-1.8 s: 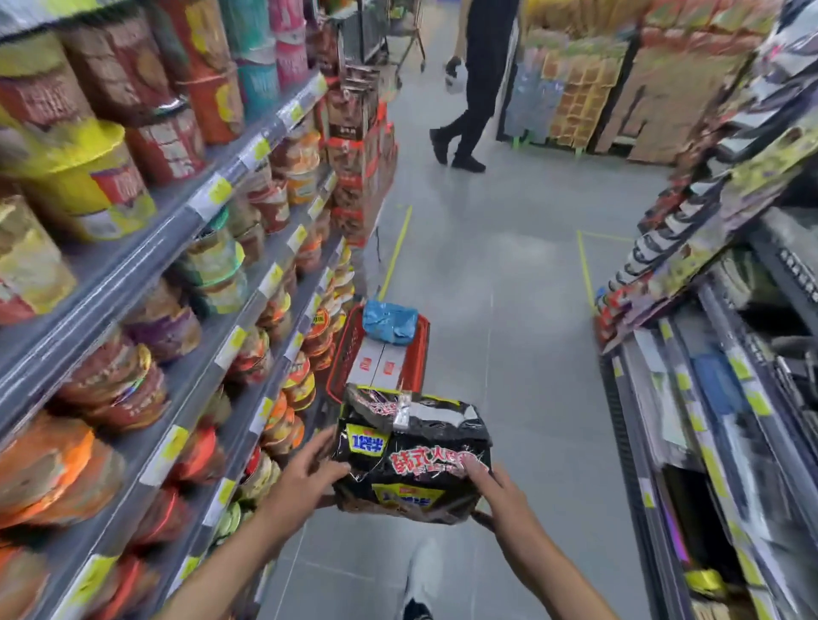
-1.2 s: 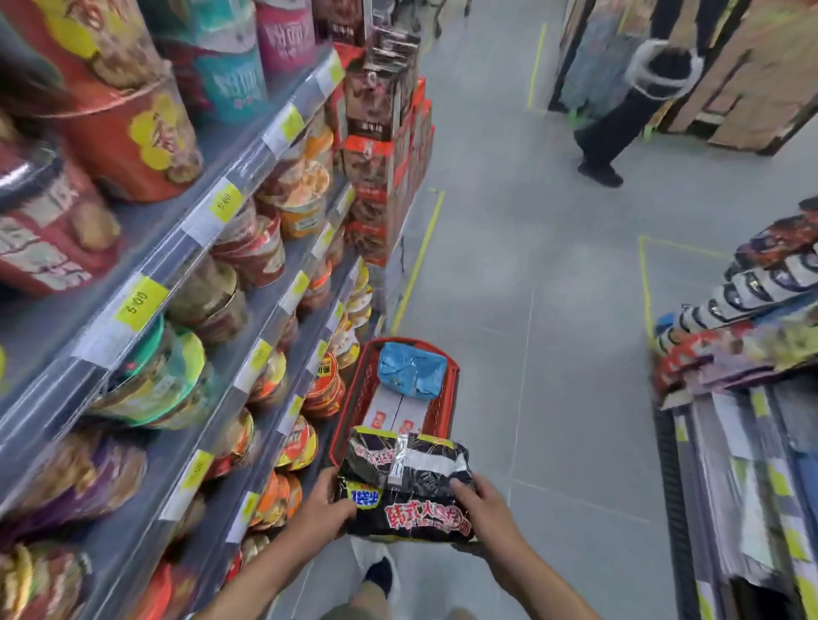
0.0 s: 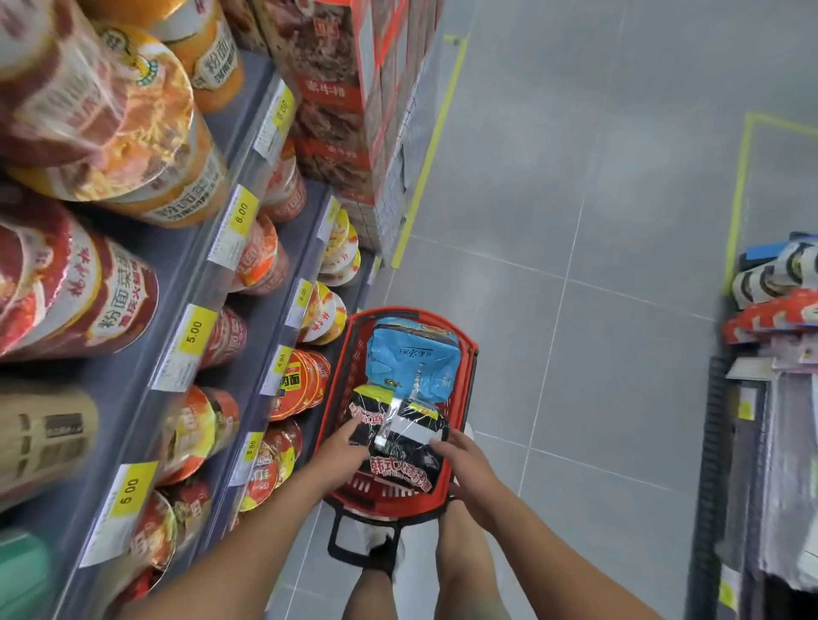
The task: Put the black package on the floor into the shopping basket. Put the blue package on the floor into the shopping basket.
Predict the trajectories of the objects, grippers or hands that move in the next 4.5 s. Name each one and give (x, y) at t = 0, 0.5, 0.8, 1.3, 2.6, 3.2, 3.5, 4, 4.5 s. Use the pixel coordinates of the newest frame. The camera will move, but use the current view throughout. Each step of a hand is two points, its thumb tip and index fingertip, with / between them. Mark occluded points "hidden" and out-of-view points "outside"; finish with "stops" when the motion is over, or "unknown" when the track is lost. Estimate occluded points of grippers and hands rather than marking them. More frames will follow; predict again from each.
left hand: (361, 452)/(357, 414) (330, 490)/(334, 431) (322, 547)/(306, 452) outside unknown
right hand: (429, 439)/(442, 430) (441, 476)/(449, 448) (418, 552)/(447, 472) outside/(375, 547) unknown

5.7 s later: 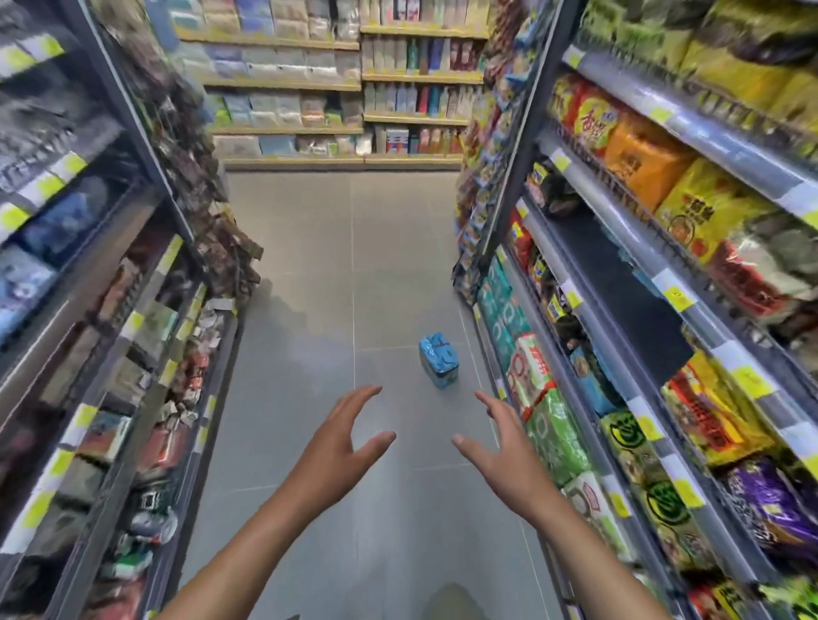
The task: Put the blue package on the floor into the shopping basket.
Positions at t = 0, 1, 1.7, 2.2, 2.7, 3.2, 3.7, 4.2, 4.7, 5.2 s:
blue instant noodle multipack: (438, 359) (438, 359) (438, 359) (438, 359) (438, 357) (438, 357) (442, 343) (458, 269) (490, 231) (498, 331)
left hand: (391, 433)/(381, 387) (435, 233)/(435, 217) (433, 284)/(435, 277) (440, 324)/(435, 325) (440, 329)/(440, 343) (441, 333)/(443, 340) (444, 318)/(445, 328) (457, 238)/(460, 256) (493, 192)/(493, 220) (534, 290)/(509, 319)
right hand: (455, 436)/(474, 391) (473, 249)/(488, 244) (461, 299)/(471, 309) (458, 344)/(454, 358) (468, 362)/(448, 361) (462, 361)/(447, 356) (465, 343)/(451, 341) (487, 262)/(470, 271) (519, 223)/(499, 243) (514, 333)/(492, 348)

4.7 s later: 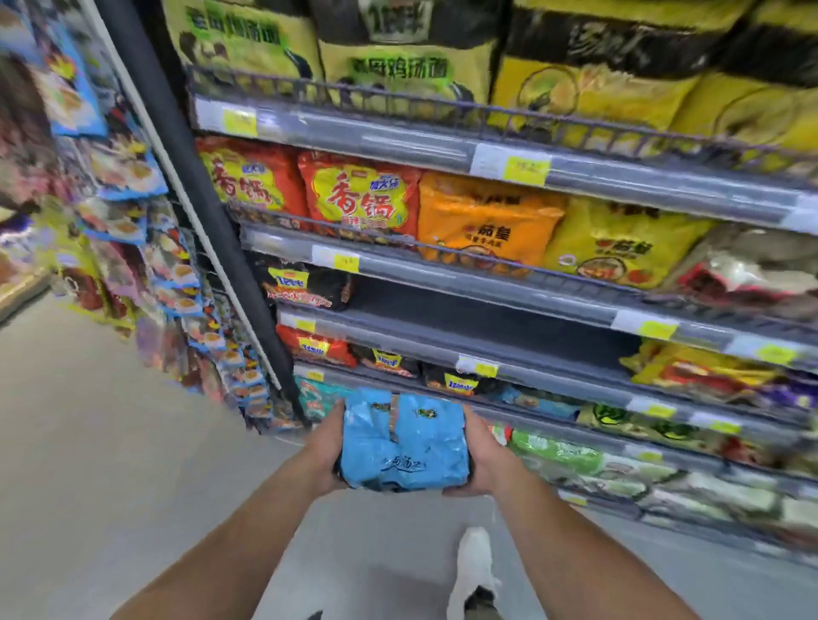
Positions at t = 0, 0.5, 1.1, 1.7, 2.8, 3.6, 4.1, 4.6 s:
blue instant noodle multipack: (404, 440) (673, 598) outside outside outside outside outside outside
left hand: (346, 393)/(385, 420) (662, 515)/(651, 561) outside outside outside outside outside outside
right hand: (444, 404)/(425, 437) (762, 617)/outside outside outside outside outside outside outside

